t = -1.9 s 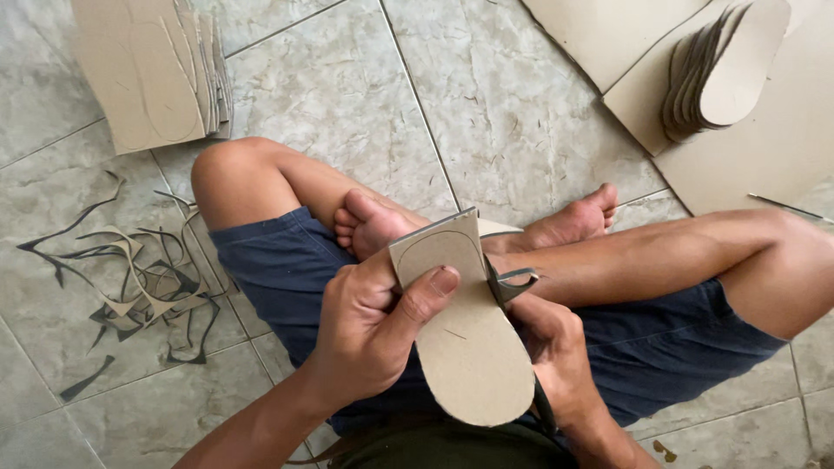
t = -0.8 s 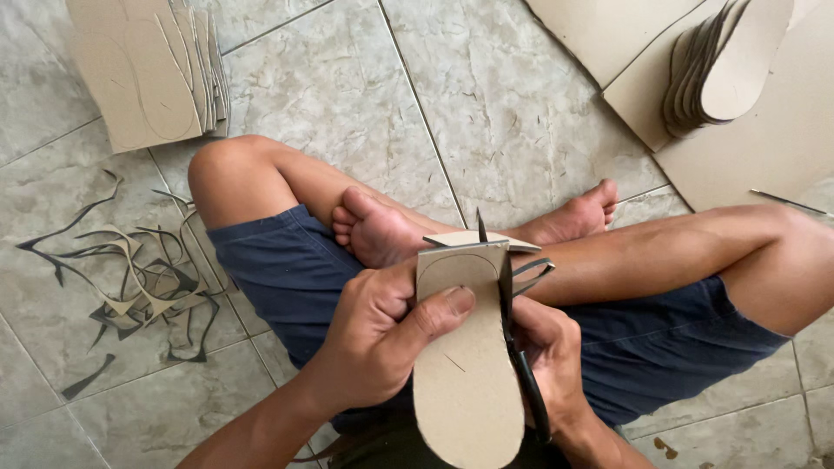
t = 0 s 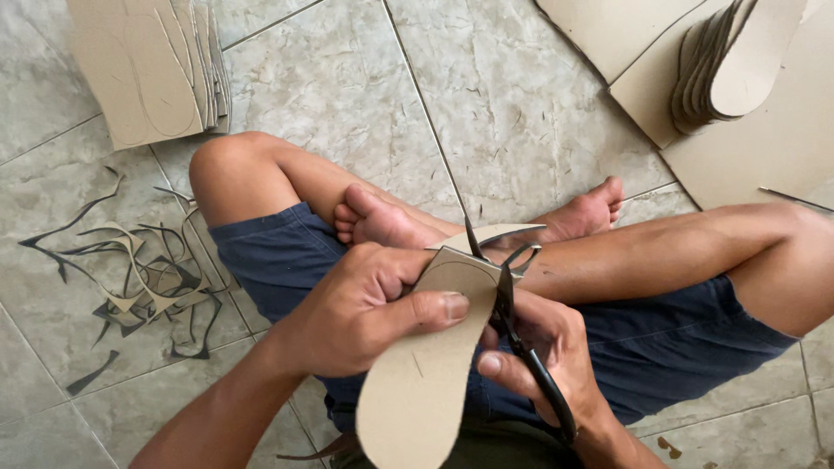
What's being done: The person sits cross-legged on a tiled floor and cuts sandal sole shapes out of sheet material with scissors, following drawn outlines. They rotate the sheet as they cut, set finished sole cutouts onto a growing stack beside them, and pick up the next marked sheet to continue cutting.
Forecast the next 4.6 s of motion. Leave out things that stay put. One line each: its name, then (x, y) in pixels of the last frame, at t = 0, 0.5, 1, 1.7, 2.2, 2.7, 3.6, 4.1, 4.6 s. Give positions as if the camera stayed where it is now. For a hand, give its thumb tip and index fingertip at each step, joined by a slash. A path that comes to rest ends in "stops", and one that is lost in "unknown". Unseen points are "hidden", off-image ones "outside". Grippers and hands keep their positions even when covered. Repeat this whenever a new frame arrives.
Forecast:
black scissors: (511, 326) (511, 314) (519, 310) (512, 317) (507, 321) (508, 319) (534, 282) (577, 230) (593, 229)
tan sole cutout with black back: (424, 358) (392, 333) (396, 302) (378, 277) (373, 265) (372, 243) (490, 259) (481, 230) (506, 210)
tan sole piece with black back and drawn outline: (489, 234) (469, 220) (457, 189) (461, 202) (465, 192) (448, 162) stops
left hand: (458, 309)/(476, 323) (383, 189)/(415, 203) (455, 278)/(483, 272) (439, 273)/(448, 284) (438, 281)/(454, 298) (423, 283)/(440, 290) (473, 252)/(492, 236) (472, 251)/(491, 222) (493, 229)/(509, 206)
right hand: (486, 364)/(487, 336) (488, 361)/(481, 322) (508, 356)/(487, 287) (506, 366)/(484, 320) (514, 375)/(481, 319) (492, 371)/(501, 338) (504, 286)/(500, 270) (551, 242)/(538, 236) (571, 236)/(547, 239)

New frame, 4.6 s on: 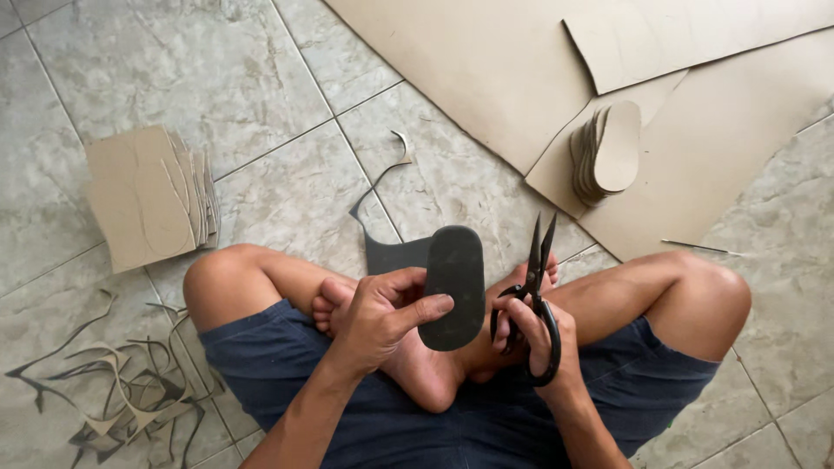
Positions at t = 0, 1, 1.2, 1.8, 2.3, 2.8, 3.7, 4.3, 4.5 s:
black scissors: (533, 294) (560, 309) (593, 308) (650, 207) (523, 278) (485, 343) (482, 363) (479, 370) (479, 372)
tan sole cutout with black back: (453, 288) (495, 285) (525, 273) (626, 151) stops
tan sole piece with black back and drawn outline: (401, 257) (411, 256) (413, 256) (434, 222) (448, 266) (414, 313) (429, 382) (422, 400) (415, 403)
left hand: (443, 305)/(454, 284) (439, 273)/(441, 239) (419, 259)/(426, 240) (425, 239)/(417, 229) (421, 296)/(410, 269) (387, 276)/(400, 262) (423, 329)/(434, 327) (422, 340)/(432, 345) (426, 344)/(433, 356)
right hand: (516, 303)/(498, 308) (518, 326)/(520, 322) (550, 317)/(559, 319) (622, 206)/(620, 225) (492, 305)/(486, 306) (468, 375)/(450, 347) (448, 389)/(449, 358) (454, 386)/(456, 367) (461, 394)/(453, 366)

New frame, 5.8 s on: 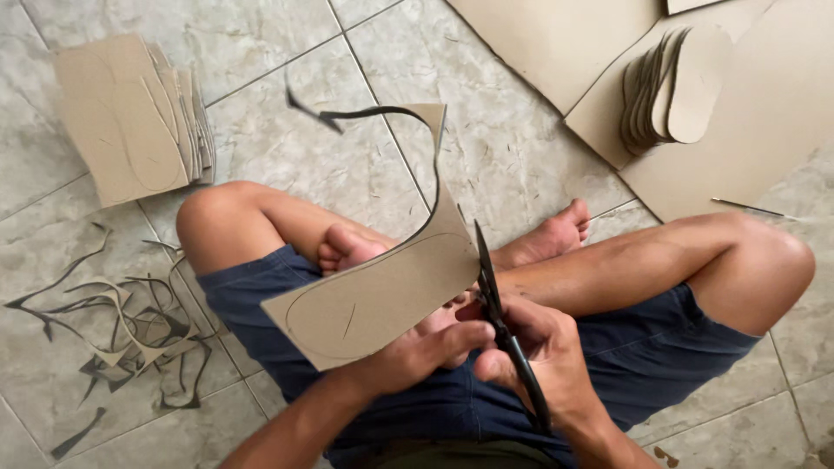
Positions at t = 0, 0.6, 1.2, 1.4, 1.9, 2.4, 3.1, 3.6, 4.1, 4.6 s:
black scissors: (498, 323) (490, 329) (499, 340) (491, 339) (488, 337) (493, 336) (492, 350) (499, 352) (499, 330) (497, 327)
tan sole piece with black back and drawn outline: (375, 294) (354, 307) (365, 310) (352, 280) (352, 263) (375, 232) (390, 261) (416, 290) (435, 317) (443, 338)
thin looped offcut strip: (417, 115) (447, 126) (520, 162) (522, 166) (545, 187) (598, 190) (587, 231) (508, 224) (515, 218) (508, 255)
left hand: (493, 331)/(456, 309) (421, 288)/(427, 303) (437, 304)/(444, 322) (420, 299)/(422, 307) (423, 304)/(423, 320) (406, 252)/(407, 263) (413, 282)/(419, 289) (430, 305)/(439, 311) (430, 300)/(437, 303) (426, 314)/(444, 302)
right hand: (489, 372)/(468, 313) (478, 374)/(455, 327) (512, 400)/(478, 335) (482, 389)/(473, 342) (490, 393)/(468, 346) (490, 390)/(468, 345) (466, 379)/(465, 351) (466, 374)/(465, 347) (480, 368)/(479, 348) (468, 370)/(477, 356)

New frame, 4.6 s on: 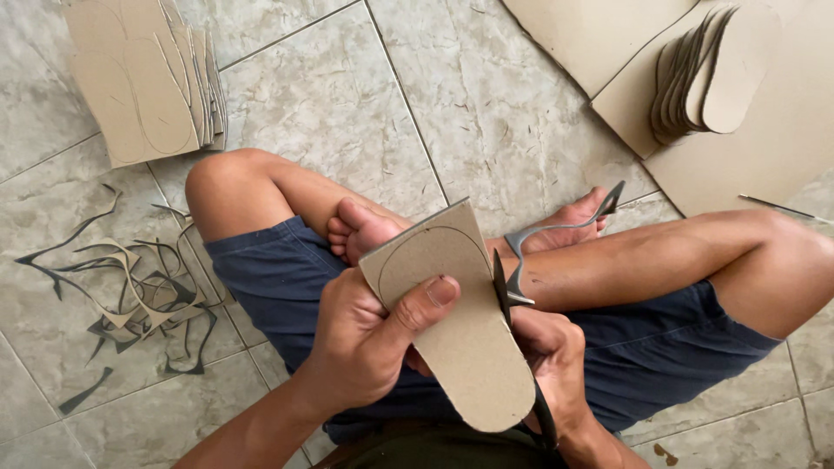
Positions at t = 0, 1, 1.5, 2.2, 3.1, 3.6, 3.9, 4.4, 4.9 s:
black scissors: (508, 313) (507, 332) (509, 331) (512, 311) (507, 320) (502, 326) (502, 328) (500, 328) (503, 336)
tan sole piece with black back and drawn outline: (453, 319) (442, 353) (427, 361) (394, 276) (388, 297) (372, 284) (370, 285) (371, 280) (366, 272)
thin looped offcut strip: (528, 237) (526, 251) (513, 247) hidden hidden (492, 237) (494, 240) (493, 246) (483, 253)
left hand: (438, 293)/(456, 282) (450, 313)/(464, 323) (442, 320)/(458, 328) (457, 295)/(447, 249) (428, 286)/(459, 299) (415, 279)/(435, 276) (420, 293)/(442, 294) (419, 293)/(436, 290) (405, 294)/(430, 274)
right hand: (475, 353)/(485, 341) (478, 355)/(504, 352) (477, 360)/(500, 353) (500, 370)/(471, 298) (518, 386)/(482, 328) (493, 387)/(472, 342) (506, 386)/(492, 353) (513, 396)/(483, 346) (509, 412)/(507, 366)

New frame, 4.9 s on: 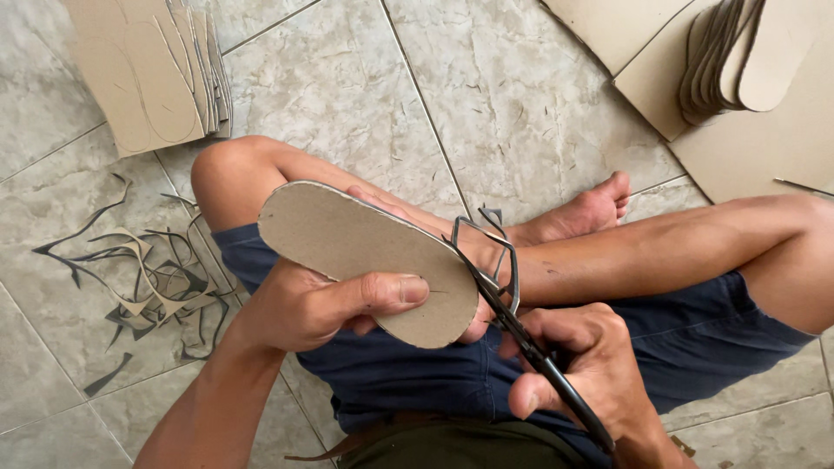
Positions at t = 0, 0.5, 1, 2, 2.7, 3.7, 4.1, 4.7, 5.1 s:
black scissors: (515, 328) (521, 330) (583, 290) (547, 276) (574, 250) (575, 263) (582, 242) (591, 234) (569, 263)
tan sole piece with black back and drawn outline: (370, 263) (376, 254) (475, 265) (488, 231) (505, 220) (450, 216) (502, 204) (522, 224) (519, 255)
thin looped offcut strip: (493, 244) (492, 246) (412, 111) stops
left hand: (410, 287)/(437, 265) (417, 281)/(440, 259) (470, 258)/(477, 195) (466, 235)/(485, 203) (424, 177)/(501, 203) (443, 266)/(474, 253) (482, 240)/(490, 179) (506, 210)/(534, 177) (517, 236)/(523, 226)
right hand: (519, 408)/(518, 358) (523, 405)/(523, 357) (567, 360)/(523, 305) (524, 281)/(517, 278) (519, 273)/(520, 263) (564, 319)/(515, 284) (523, 261)/(526, 244) (567, 269)/(551, 210) (536, 280)/(562, 237)

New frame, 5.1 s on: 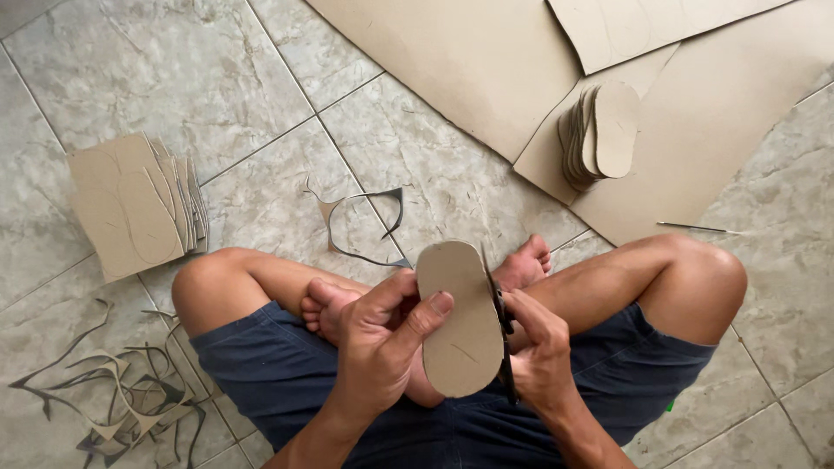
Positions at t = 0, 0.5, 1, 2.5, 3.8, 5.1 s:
black scissors: (502, 319) (494, 321) (501, 324) (527, 217) (462, 288) (442, 345)
tan sole piece with black back and drawn outline: (460, 319) (448, 324) (424, 324) (607, 135) stops
thin looped offcut strip: (361, 215) (361, 215) (361, 215) (333, 245) (137, 376) (137, 376)
tan sheet marked with two sole outlines: (128, 224) (128, 224) (128, 224) (128, 224) (91, 214) (354, 232)
left hand: (444, 303)/(449, 294) (435, 306)/(425, 318) (420, 298)/(416, 308) (289, 231)/(299, 215) (60, 241)/(68, 239) (381, 301)/(390, 317)
right hand: (479, 338)/(492, 299) (487, 341)/(489, 314) (486, 346)/(497, 340) (504, 235)/(517, 224) (454, 304)/(450, 315) (432, 384)/(418, 330)

